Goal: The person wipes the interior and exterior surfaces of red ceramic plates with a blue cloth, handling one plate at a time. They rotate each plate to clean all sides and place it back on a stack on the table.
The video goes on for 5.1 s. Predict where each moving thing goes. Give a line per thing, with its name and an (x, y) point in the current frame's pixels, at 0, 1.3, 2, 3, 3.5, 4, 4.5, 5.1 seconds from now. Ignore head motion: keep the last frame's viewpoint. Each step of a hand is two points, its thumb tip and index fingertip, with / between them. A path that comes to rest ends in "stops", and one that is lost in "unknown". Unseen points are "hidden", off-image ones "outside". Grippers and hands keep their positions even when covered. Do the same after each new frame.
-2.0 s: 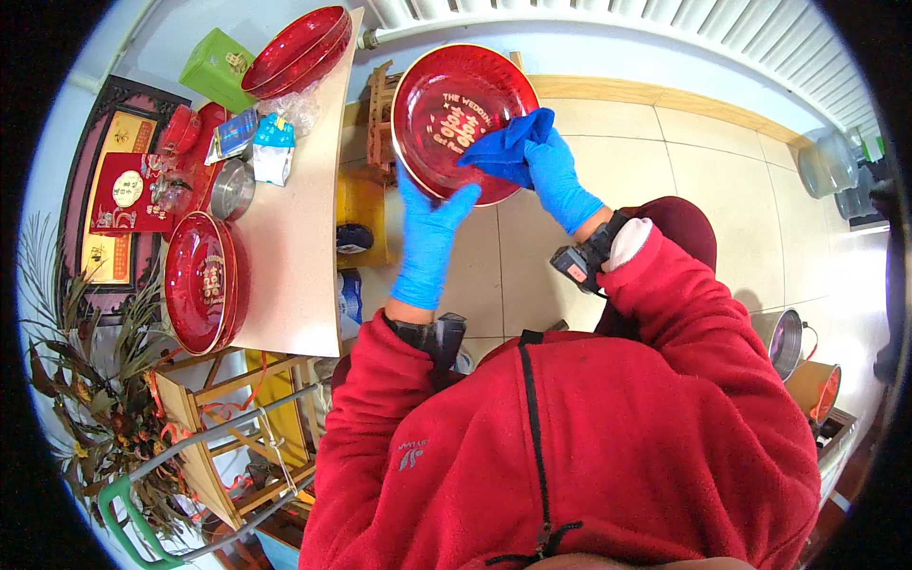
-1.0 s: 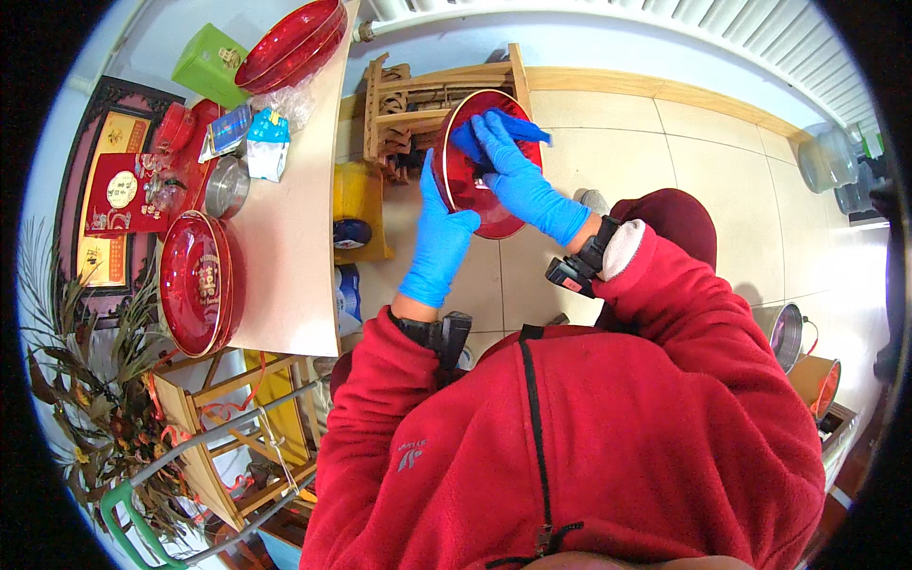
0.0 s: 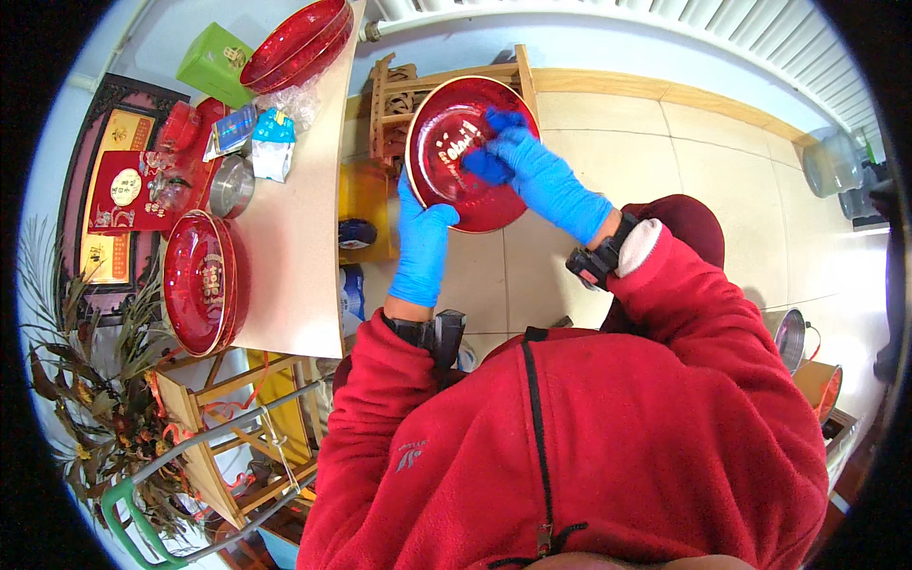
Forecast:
red plate with gold lettering: (472, 154) (444, 140) (485, 112) (488, 173) (483, 194) (504, 183) (465, 184) (468, 178)
blue cloth: (494, 147) (502, 153) (539, 126) (457, 152) (460, 111) (527, 97) (493, 111) hidden
left hand: (450, 218)/(416, 158) (449, 201)/(406, 163) (465, 169)/(392, 131) (485, 197)/(486, 184) (478, 196)/(479, 182) (485, 219)/(481, 177) (483, 200)/(473, 177) (495, 210)/(488, 195)
right hand: (494, 160)/(482, 139) (509, 141)/(521, 91) (540, 114)/(547, 97) (467, 194)/(451, 163) (477, 166)/(474, 125) (531, 94)/(524, 90) (486, 156)/(489, 126) (469, 172)/(468, 134)

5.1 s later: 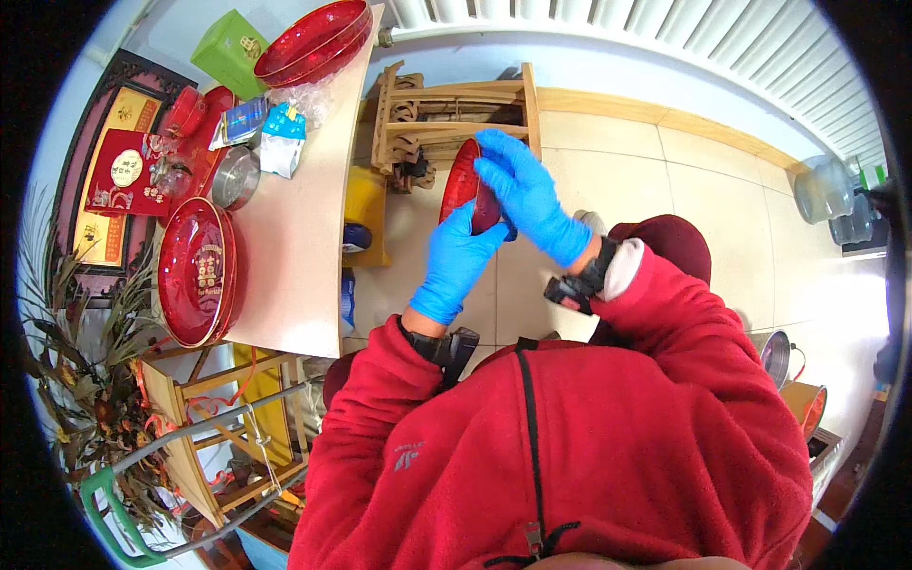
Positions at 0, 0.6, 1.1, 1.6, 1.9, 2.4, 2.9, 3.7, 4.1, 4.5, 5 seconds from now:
red plate with gold lettering: (472, 190) (483, 197) (500, 199) (505, 220) (494, 185) (479, 237) (491, 200) (490, 175) (490, 163) (499, 157) (529, 177)
blue cloth: hidden hidden (546, 160) (496, 165) (463, 170) (505, 143) (553, 173) (500, 123) (510, 81) (544, 115) (547, 99)
left hand: (496, 223)/(489, 207) (495, 227)/(488, 214) (495, 245)/(489, 206) (507, 252)/(501, 214) (495, 229)/(493, 203) (494, 226)/(485, 198) (472, 247)/(461, 190) (513, 204)/(502, 171) (520, 190)/(507, 159) (505, 199)/(494, 159) (518, 196)/(514, 152)
right hand: (474, 184)/(476, 146) (486, 158)/(487, 128) (537, 114)/(512, 120) (509, 139)/(509, 136) (448, 242)/(441, 215) (468, 199)/(466, 167) (528, 113)/(512, 123) (469, 213)/(457, 167) (492, 153)/(483, 116) (531, 88)/(515, 70) (535, 106)/(530, 86)

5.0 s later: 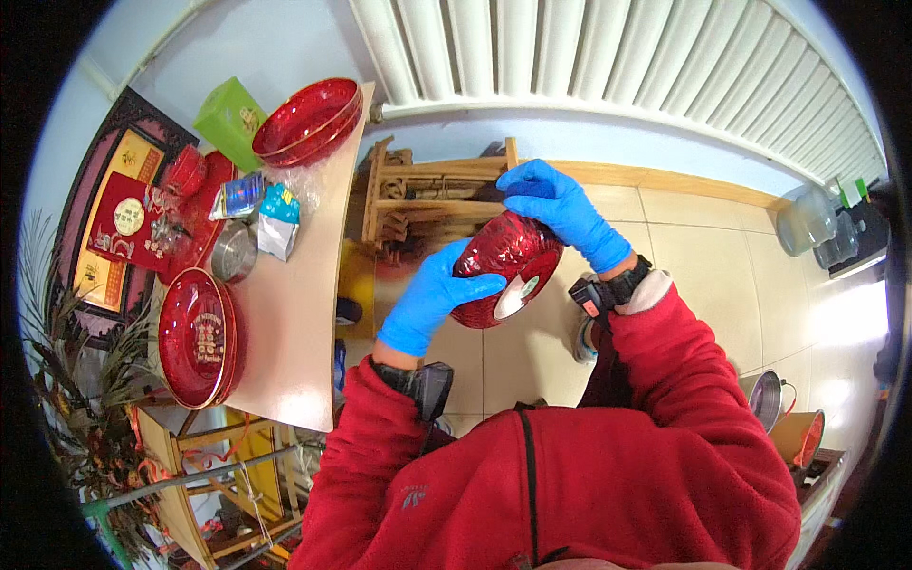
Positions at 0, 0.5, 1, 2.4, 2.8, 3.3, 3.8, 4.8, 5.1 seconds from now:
red plate with gold lettering: (507, 266) (500, 261) (515, 256) (448, 238) (492, 243) (492, 256) (470, 254) (455, 260) (457, 261)
blue cloth: (524, 188) (491, 192) hidden (547, 190) (502, 209) (496, 214) (486, 212) (571, 192) (590, 188)
left hand: (496, 287)/(493, 242) (506, 279)/(500, 254) (508, 287)/(503, 247) (467, 248)/(452, 232) (497, 259)/(483, 230) (483, 259)/(473, 231) (465, 253)/(457, 230) (458, 251)/(447, 228) (456, 252)/(448, 230)
right hand: (513, 196)/(509, 176) (496, 207)/(493, 189) (523, 186)/(524, 178) (588, 143)/(535, 142) (509, 193)/(516, 147) (508, 210)/(503, 179) (484, 246)/(482, 221) (621, 141)/(582, 144) (553, 186)/(569, 164)

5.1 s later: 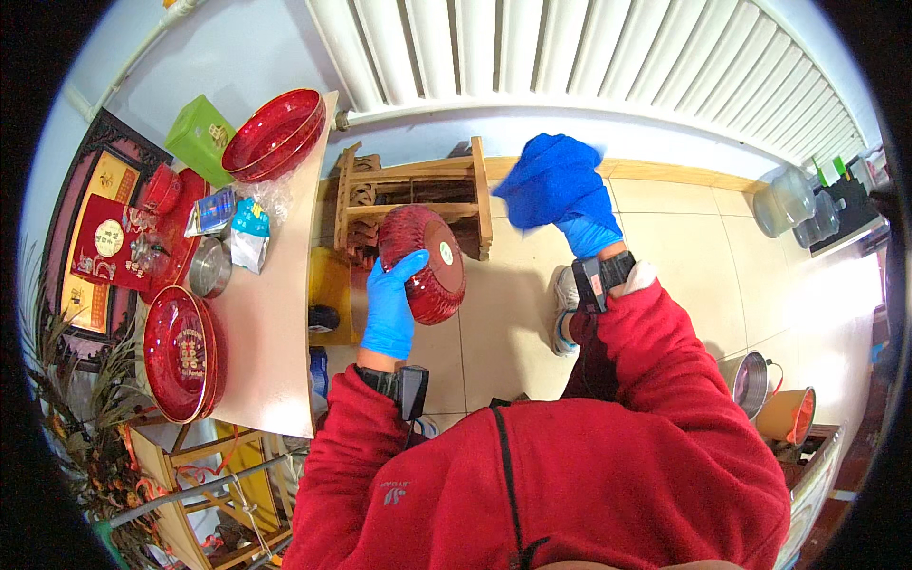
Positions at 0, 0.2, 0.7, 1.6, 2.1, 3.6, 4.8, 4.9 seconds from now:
red plate with gold lettering: (423, 264) (419, 259) (438, 247) (465, 237) (477, 281) (423, 235) (441, 201) (449, 209)
blue cloth: (551, 182) (540, 183) (482, 247) (543, 204) (513, 229) (476, 256) (511, 242) (528, 222)
left hand: (422, 255)/(413, 233) (421, 255)/(410, 232) (473, 287)/(464, 257) (438, 275)/(403, 215) (466, 279)/(455, 253) (417, 251)/(408, 220) (425, 262)/(386, 217) (425, 266)/(395, 217)
right hand: (514, 184)/(530, 160) (501, 197)/(510, 159) (434, 280)/(437, 214) (514, 234)/(498, 163) (496, 282)/(464, 209) (443, 255)/(444, 211) (481, 257)/(490, 231) (500, 240)/(503, 209)

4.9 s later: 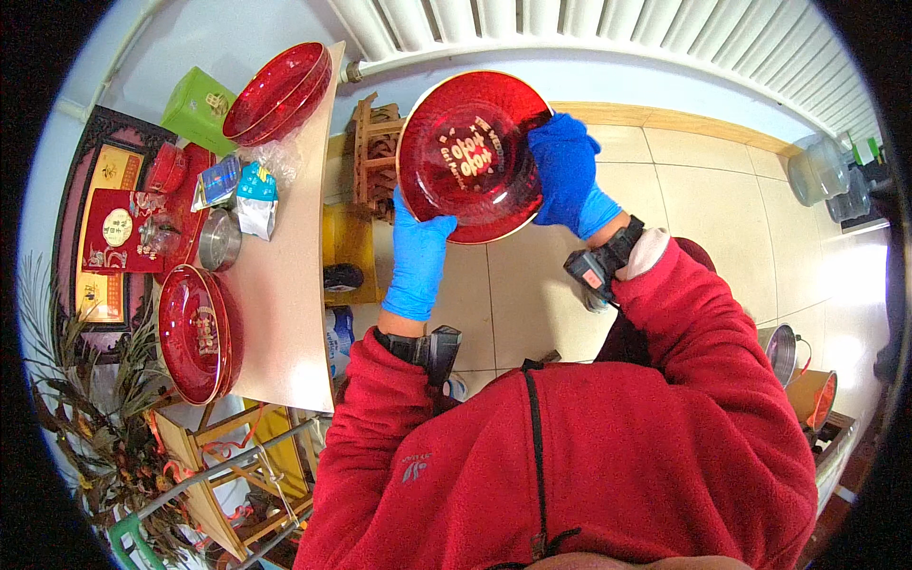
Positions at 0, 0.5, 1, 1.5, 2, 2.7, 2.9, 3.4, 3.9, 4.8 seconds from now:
red plate with gold lettering: (475, 157) (488, 189) (463, 194) (452, 190) (465, 183) (459, 185) (483, 186) (442, 183) (431, 171) (452, 138)
blue cloth: (563, 171) (556, 143) (505, 207) (500, 245) (474, 265) (472, 249) (471, 238) (499, 216) (479, 255) (545, 180)
left hand: (451, 219)/(415, 168) (462, 226)/(441, 185) (409, 189)/(410, 178) (389, 194)/(390, 178) (394, 191)/(397, 177) (388, 191)/(401, 178) (415, 193)/(430, 183) (378, 196)/(384, 179) (357, 199)/(360, 177) (442, 221)/(425, 159)
right hand: (532, 190)/(535, 156) (520, 167)/(518, 146) (492, 216)/(482, 203) (490, 218)/(485, 208) (468, 269)/(460, 259) (460, 271)/(462, 265) (456, 269)/(458, 256) (485, 227)/(493, 219) (464, 269)/(460, 257) (525, 141)/(522, 135)

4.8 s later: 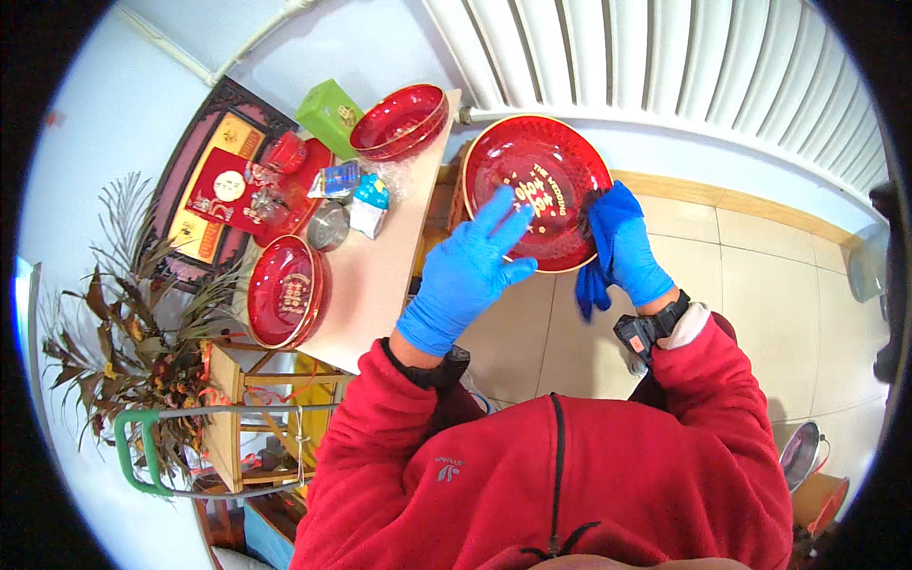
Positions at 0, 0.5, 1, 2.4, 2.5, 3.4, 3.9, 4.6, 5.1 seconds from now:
red plate with gold lettering: (536, 194) (408, 75) (394, 113) stops
blue cloth: (606, 242) (597, 236) (596, 235) (596, 245) (600, 247) (567, 249) (608, 229) (560, 223) (563, 229)
red plate with gold lettering: (282, 291) (282, 291) (282, 291) (288, 283) (288, 282) (384, 219) (555, 169) (538, 224) (518, 223)
left hand: (514, 257)/(509, 208) (387, 125)/(384, 115) (396, 132)/(384, 126) (255, 294)/(249, 289) (252, 289)/(248, 284) (292, 183)/(287, 177) (537, 226)/(493, 170) (489, 223)/(494, 216) (463, 219)/(469, 210)
right hand: (595, 206)/(594, 201) (617, 174)/(583, 188) (599, 184)/(574, 204) (609, 192)/(582, 213) (609, 193)/(583, 213) (538, 252)/(531, 230) (586, 213)/(582, 211) (539, 244)/(539, 231) (547, 298)/(536, 269)

